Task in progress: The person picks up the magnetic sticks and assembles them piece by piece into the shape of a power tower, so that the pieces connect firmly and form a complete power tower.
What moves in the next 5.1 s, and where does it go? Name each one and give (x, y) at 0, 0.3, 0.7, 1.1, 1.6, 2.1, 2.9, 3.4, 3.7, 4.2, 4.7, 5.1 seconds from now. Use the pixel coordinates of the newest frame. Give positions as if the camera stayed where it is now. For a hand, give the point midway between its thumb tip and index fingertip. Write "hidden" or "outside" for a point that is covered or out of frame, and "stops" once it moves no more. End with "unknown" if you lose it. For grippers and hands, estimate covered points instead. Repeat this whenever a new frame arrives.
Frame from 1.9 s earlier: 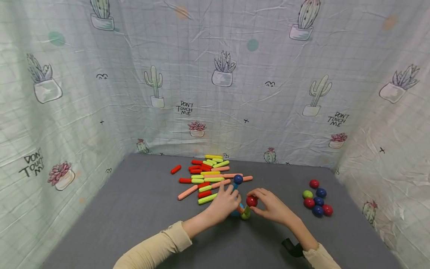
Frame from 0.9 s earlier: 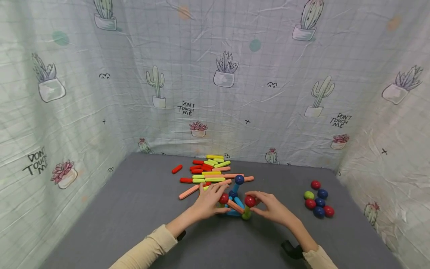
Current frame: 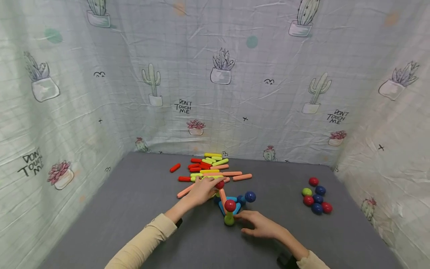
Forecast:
peach magnetic stick: (242, 177) (242, 177) (242, 177) (242, 177) (242, 177) (242, 177) (240, 180) (252, 174) (240, 200) stops
left hand: (223, 185) (223, 185) (221, 184) (221, 184) (221, 185) (221, 184) (220, 181) (228, 204) (227, 207) (228, 207) (229, 207) (232, 207)
right hand: (237, 226) (242, 225) (248, 204) (258, 201) (238, 189) (242, 187) (245, 182) (251, 179) (239, 201) (236, 205) (235, 202) (236, 200)

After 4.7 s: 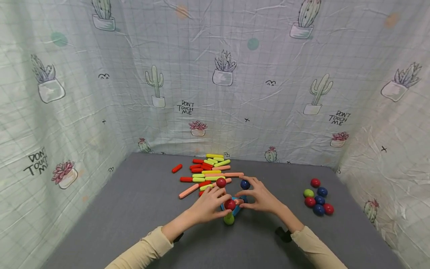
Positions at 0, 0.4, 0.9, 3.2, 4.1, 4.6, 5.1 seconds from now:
peach magnetic stick: (239, 202) (240, 202) (239, 205) (232, 209) stops
long lime green magnetic stick: hidden hidden (202, 199) (208, 196) (238, 180) (240, 193) (244, 195)
left hand: (230, 207) (233, 208) (229, 208) (202, 197) (235, 181) (237, 186) (242, 188)
right hand: (237, 203) (238, 200) (242, 193) (253, 204) (246, 182) (247, 202) (248, 210)

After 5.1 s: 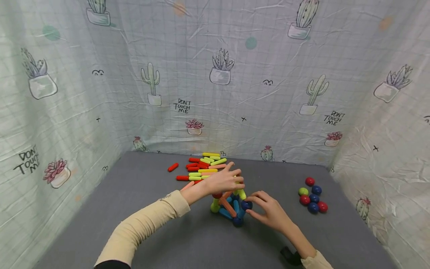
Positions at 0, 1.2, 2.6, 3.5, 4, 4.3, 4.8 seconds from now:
long lime green magnetic stick: (241, 194) (243, 201) (246, 201) (244, 197) (244, 197) (245, 195) (243, 199)
left hand: (239, 187) (242, 206) stops
right hand: (245, 208) (244, 215) (247, 216) (248, 216) stops

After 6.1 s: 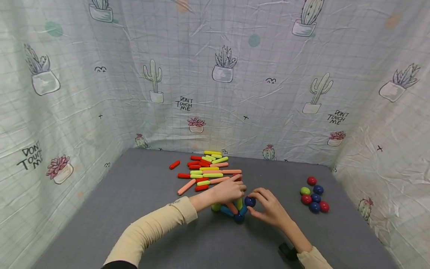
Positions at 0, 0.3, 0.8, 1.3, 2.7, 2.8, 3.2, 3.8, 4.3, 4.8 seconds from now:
short red magnetic stick: (202, 188) (202, 188) (202, 188) (202, 188) (202, 188) (202, 188) (202, 188) (202, 188) (199, 188) (233, 196)
left hand: (240, 206) (240, 195) (241, 195) (238, 176) (237, 176) (236, 175) (230, 172) (204, 188) (203, 183) (230, 196)

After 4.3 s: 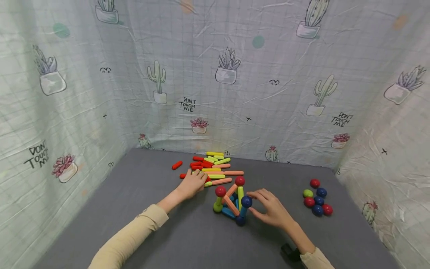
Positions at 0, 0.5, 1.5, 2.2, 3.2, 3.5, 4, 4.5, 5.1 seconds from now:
long lime green magnetic stick: (241, 196) (241, 196) (240, 195) (246, 192) (234, 205) stops
short red magnetic stick: (202, 188) (236, 197) (233, 196) (234, 190) (231, 186) stops
short lime green magnetic stick: (208, 184) (208, 184) hidden hidden hidden hidden hidden hidden (241, 190)
left hand: (205, 183) (232, 197) (223, 191) (227, 184) (226, 198) (216, 183) (215, 181) (207, 175) (240, 192)

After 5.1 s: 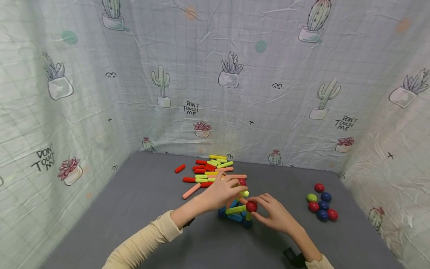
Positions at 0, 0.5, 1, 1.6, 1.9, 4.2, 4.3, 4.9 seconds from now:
short red magnetic stick: (235, 188) (235, 188) (235, 188) (234, 190) (234, 189) (246, 193) stops
short lime green magnetic stick: (244, 193) (243, 206) (241, 204) (238, 202) (238, 201) (234, 195) (233, 196) hidden
short red magnetic stick: (206, 185) (206, 185) (206, 185) (206, 185) (206, 185) hidden hidden (249, 201)
left hand: (242, 195) (243, 207) (241, 205) (232, 196) (228, 199) unknown
right hand: (249, 209) (250, 209) (250, 209) (251, 209) (249, 211) (255, 203) stops

